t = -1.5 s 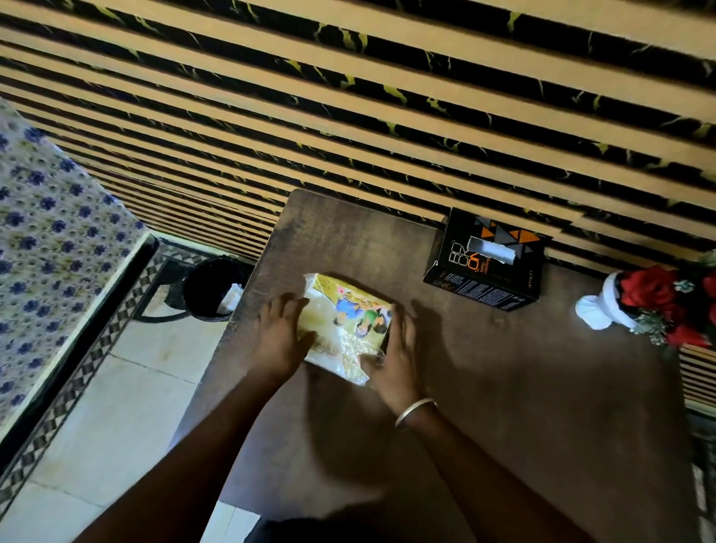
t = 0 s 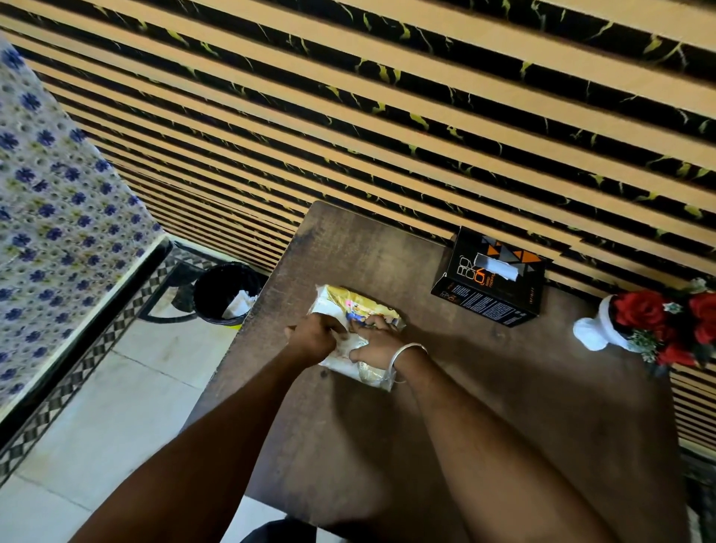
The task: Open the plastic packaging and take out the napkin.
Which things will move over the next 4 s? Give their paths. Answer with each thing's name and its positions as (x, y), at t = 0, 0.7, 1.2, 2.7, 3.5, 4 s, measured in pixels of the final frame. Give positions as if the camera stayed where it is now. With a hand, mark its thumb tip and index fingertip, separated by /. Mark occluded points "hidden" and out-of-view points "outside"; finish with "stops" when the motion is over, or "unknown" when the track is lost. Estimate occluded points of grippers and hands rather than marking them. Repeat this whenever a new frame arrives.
clear and yellow plastic packaging: (354, 334) (352, 332) (354, 333) (343, 352) (339, 356) (335, 362)
white napkin stack with orange border: (349, 338) (350, 338) (352, 339) (337, 342) (333, 351) (331, 354)
left hand: (327, 340)/(348, 341) (343, 334)/(347, 338) (344, 321)/(347, 324) (308, 407)/(313, 399) (300, 445)/(300, 434) (332, 402)/(311, 435)
right hand: (349, 357)/(352, 324) (366, 337)/(351, 322) (367, 338)/(362, 318) (337, 375)/(337, 359) (341, 379)/(343, 378) (327, 387)/(331, 389)

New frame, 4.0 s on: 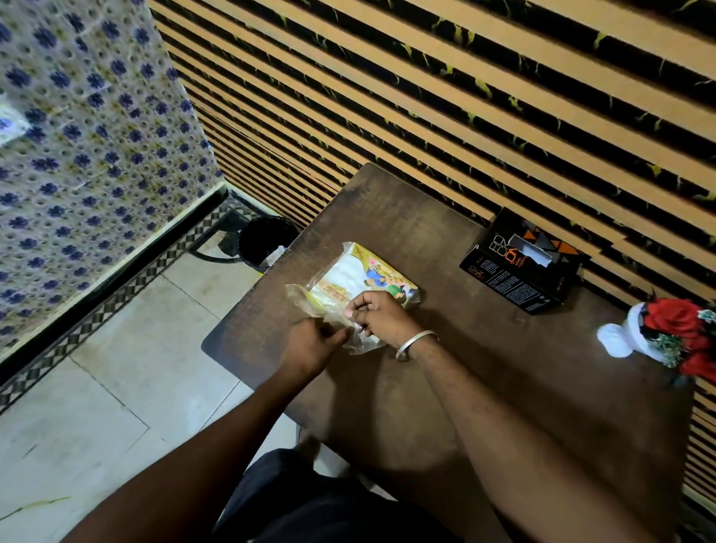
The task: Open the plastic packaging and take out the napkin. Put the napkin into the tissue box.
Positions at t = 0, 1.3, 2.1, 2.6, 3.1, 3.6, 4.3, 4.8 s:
clear and yellow plastic packaging: (358, 293) (351, 304) (354, 313) (369, 295) (407, 289) (382, 240) (373, 240) (373, 240)
white napkin stack with orange border: (356, 286) (348, 300) (352, 306) (370, 290) (327, 280) (291, 262) (352, 329) (351, 325)
left hand: (348, 328)/(324, 350) (337, 344)/(338, 328) (348, 320)/(344, 317) (352, 321)/(355, 313) (307, 286)/(309, 273) (271, 276)/(282, 261) (332, 300)/(327, 290) (329, 307)/(320, 291)
right hand: (346, 314)/(349, 313) (347, 312)/(352, 305) (363, 293)/(371, 289) (396, 278)/(396, 274) (432, 283)/(437, 279) (404, 251)/(407, 250) (371, 340)/(377, 341) (357, 337)/(363, 333)

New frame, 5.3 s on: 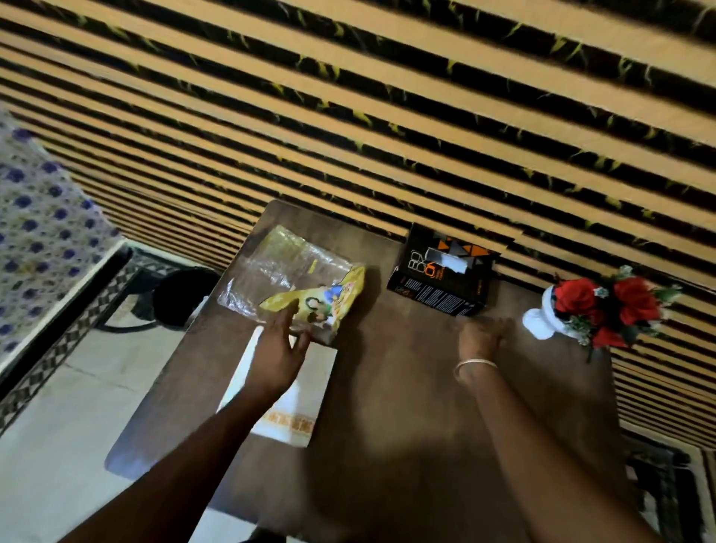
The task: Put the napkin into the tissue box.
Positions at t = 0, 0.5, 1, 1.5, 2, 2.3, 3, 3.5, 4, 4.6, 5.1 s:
black and orange tissue box: (443, 270) (445, 268) (450, 305) (446, 389) (446, 393) (441, 392) (461, 413) (462, 419) (463, 422) (451, 459) (451, 447)
left hand: (308, 328)/(295, 303) (421, 271)/(402, 255) (423, 322)/(411, 290) (415, 423)/(393, 379) (372, 415)/(363, 367) (381, 413)/(384, 369) (357, 411)/(353, 402) (398, 432)/(396, 394) (396, 456)/(380, 458) (381, 440)/(372, 458) (392, 452)/(379, 472)
right hand: (469, 313)/(470, 325) (462, 293)/(477, 296) (459, 362)/(484, 342) (457, 463)/(493, 435) (412, 427)/(465, 348) (409, 440)/(420, 335) (438, 464)/(440, 361) (409, 410)/(410, 381) (403, 410)/(414, 353) (419, 431)/(443, 377) (393, 458)/(440, 367)

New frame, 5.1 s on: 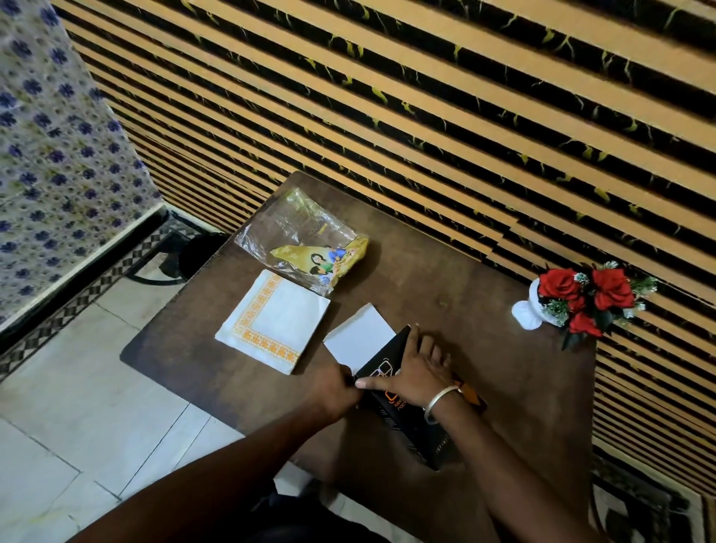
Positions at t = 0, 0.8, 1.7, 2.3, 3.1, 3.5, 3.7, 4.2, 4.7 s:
white napkin stack with orange border: (274, 320) (278, 321) (285, 322) (287, 323) (302, 294) (330, 328) (331, 342) (340, 355) (348, 362)
black and orange tissue box: (416, 392) (413, 375) (409, 368) (407, 366) (409, 366) (413, 372) (418, 367) (414, 376) (410, 379)
left hand: (362, 387)/(347, 397) (278, 309)/(276, 297) (275, 315)/(273, 309) (277, 315)/(280, 303) (268, 309)/(282, 296) (304, 332)/(310, 328) (306, 316)/(307, 320) (316, 357)/(322, 349) (340, 363)/(350, 354)
right hand: (359, 381)/(417, 323) (358, 401)/(388, 316) (355, 399)/(381, 312) (353, 400)/(379, 313) (351, 398)/(379, 314) (356, 400)/(384, 320) (362, 393)/(399, 308) (358, 406)/(389, 315) (353, 410)/(384, 319)

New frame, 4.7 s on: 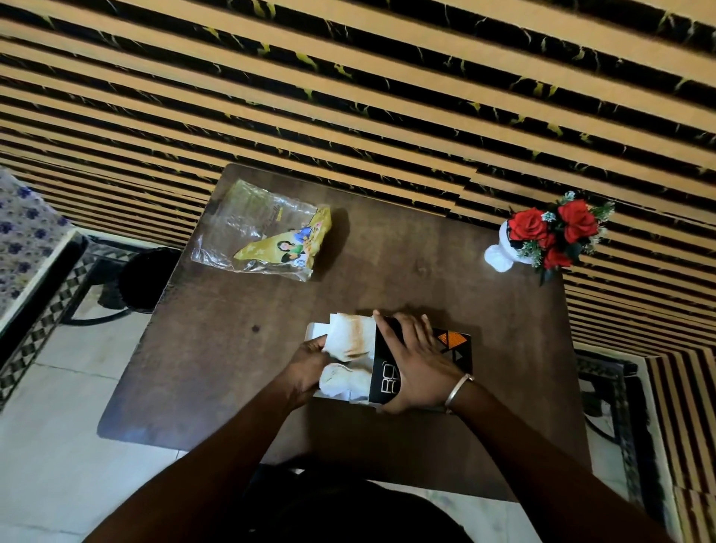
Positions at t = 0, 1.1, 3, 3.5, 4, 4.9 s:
white napkin stack with orange border: (348, 356) (350, 341) hidden hidden hidden hidden
black and orange tissue box: (421, 364) (411, 371) stops
left hand: (344, 364)/(349, 351) (353, 356)/(337, 347) (347, 357)/(348, 340) (305, 374)/(302, 365) (302, 371)/(302, 354) (332, 355)/(340, 363)
right hand: (374, 411)/(378, 311) (362, 418)/(365, 320) (367, 419)/(374, 321) (345, 415)/(355, 317) (337, 407)/(352, 321) (351, 386)/(358, 336)

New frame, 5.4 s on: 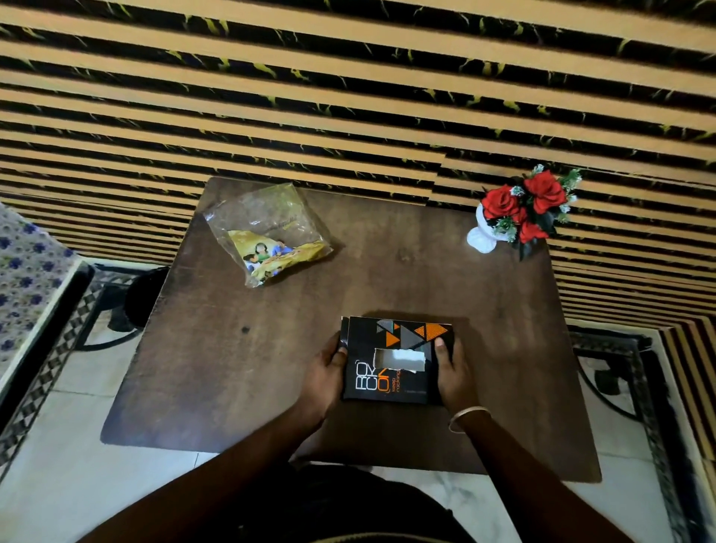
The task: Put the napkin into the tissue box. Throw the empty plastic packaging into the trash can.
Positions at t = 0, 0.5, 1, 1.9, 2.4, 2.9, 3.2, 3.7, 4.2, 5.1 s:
clear and yellow plastic packaging: (268, 233) (268, 233) (268, 233) (268, 233) (271, 236) (279, 253) (287, 271) (286, 290) (201, 328) outside
black and orange tissue box: (397, 360) (396, 360) (400, 292) (382, 215) stops
left hand: (344, 348)/(348, 331) (366, 356)/(341, 334) (367, 298)/(362, 276) (348, 204)/(344, 184) (259, 238)/(236, 196) (261, 250)/(256, 220) (274, 260)/(276, 252) (284, 303)/(280, 289) (198, 366)/(200, 347) outside
right hand: (437, 338)/(452, 326) (438, 347)/(440, 339) (435, 292)/(434, 292) (407, 206)/(415, 195) (281, 243)/(300, 204) (301, 259)/(286, 212) (291, 268)/(280, 246) (292, 291)/(280, 287) (209, 346)/(198, 344) outside

